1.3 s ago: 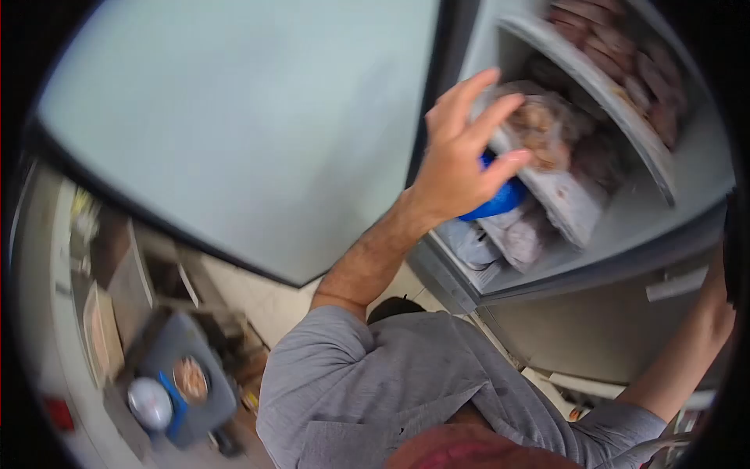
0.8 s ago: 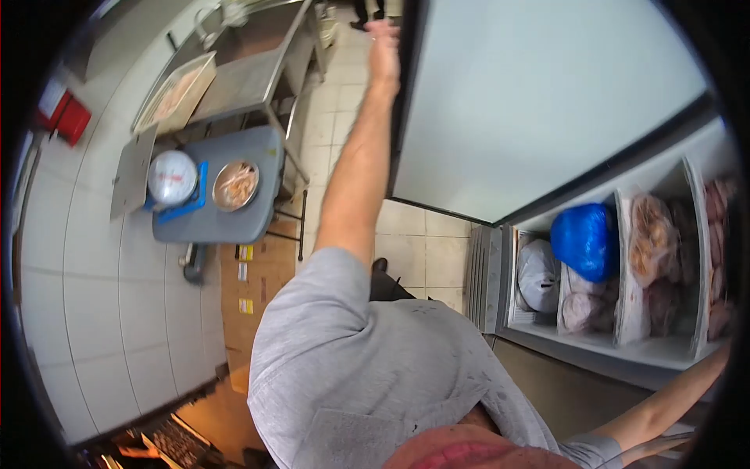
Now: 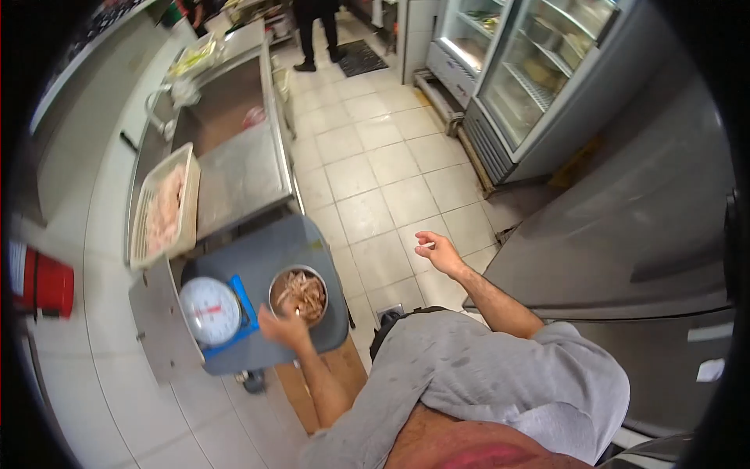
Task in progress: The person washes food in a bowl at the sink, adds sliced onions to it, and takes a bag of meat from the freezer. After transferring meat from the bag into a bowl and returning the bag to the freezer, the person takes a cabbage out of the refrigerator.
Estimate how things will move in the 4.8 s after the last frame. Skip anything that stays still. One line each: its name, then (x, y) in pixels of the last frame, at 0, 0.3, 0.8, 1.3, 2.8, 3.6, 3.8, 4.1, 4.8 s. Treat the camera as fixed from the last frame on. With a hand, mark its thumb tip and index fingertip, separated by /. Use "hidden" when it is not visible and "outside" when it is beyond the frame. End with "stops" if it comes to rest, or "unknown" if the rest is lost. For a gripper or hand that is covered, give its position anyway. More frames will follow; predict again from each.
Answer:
metal bowl of meat: (298, 295) (298, 297) (282, 246) (273, 128) (258, 24) hidden hidden hidden hidden
glass refrigerator door: (471, 27) (471, 27) (471, 27) (471, 27) (471, 27) (471, 27) (471, 27) (471, 27) outside
left hand: (288, 301)/(266, 304) (284, 309)/(278, 309) (266, 254)/(250, 253) (257, 144)/(242, 137) (259, 28)/(253, 33) outside outside outside outside
right hand: (416, 251)/(415, 239) (433, 246)/(434, 238) (472, 167)/(474, 167) (411, 76)/(412, 74) (420, 11)/(423, 12) outside (440, 20)/(445, 22) (444, 35)/(447, 38) (424, 2)/(428, 4)

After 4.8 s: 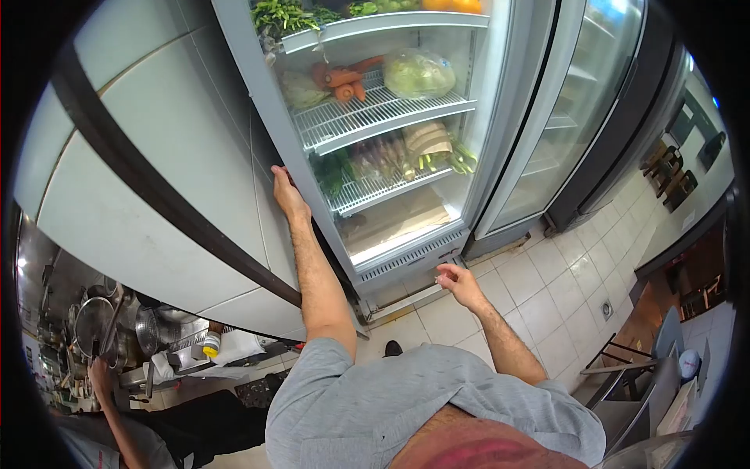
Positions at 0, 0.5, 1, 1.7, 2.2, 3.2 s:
glass refrigerator door: (381, 117) (402, 141) (563, 151) (590, 175) (590, 183) (559, 176)
pale green cabbage: (300, 89) (300, 89) (300, 89) (301, 86) (311, 81) (403, 280)
left hand: (272, 168)/(294, 164) (310, 241)/(333, 245) (349, 149)/(339, 147) (301, 82)/(291, 97) (324, 73)/(298, 84) (392, 319)/(374, 292)
right hand: (438, 280)/(438, 270) (455, 295)/(451, 279) (561, 318)/(561, 296) (626, 328)/(624, 311) (627, 333)/(627, 317) (605, 322)/(603, 298)

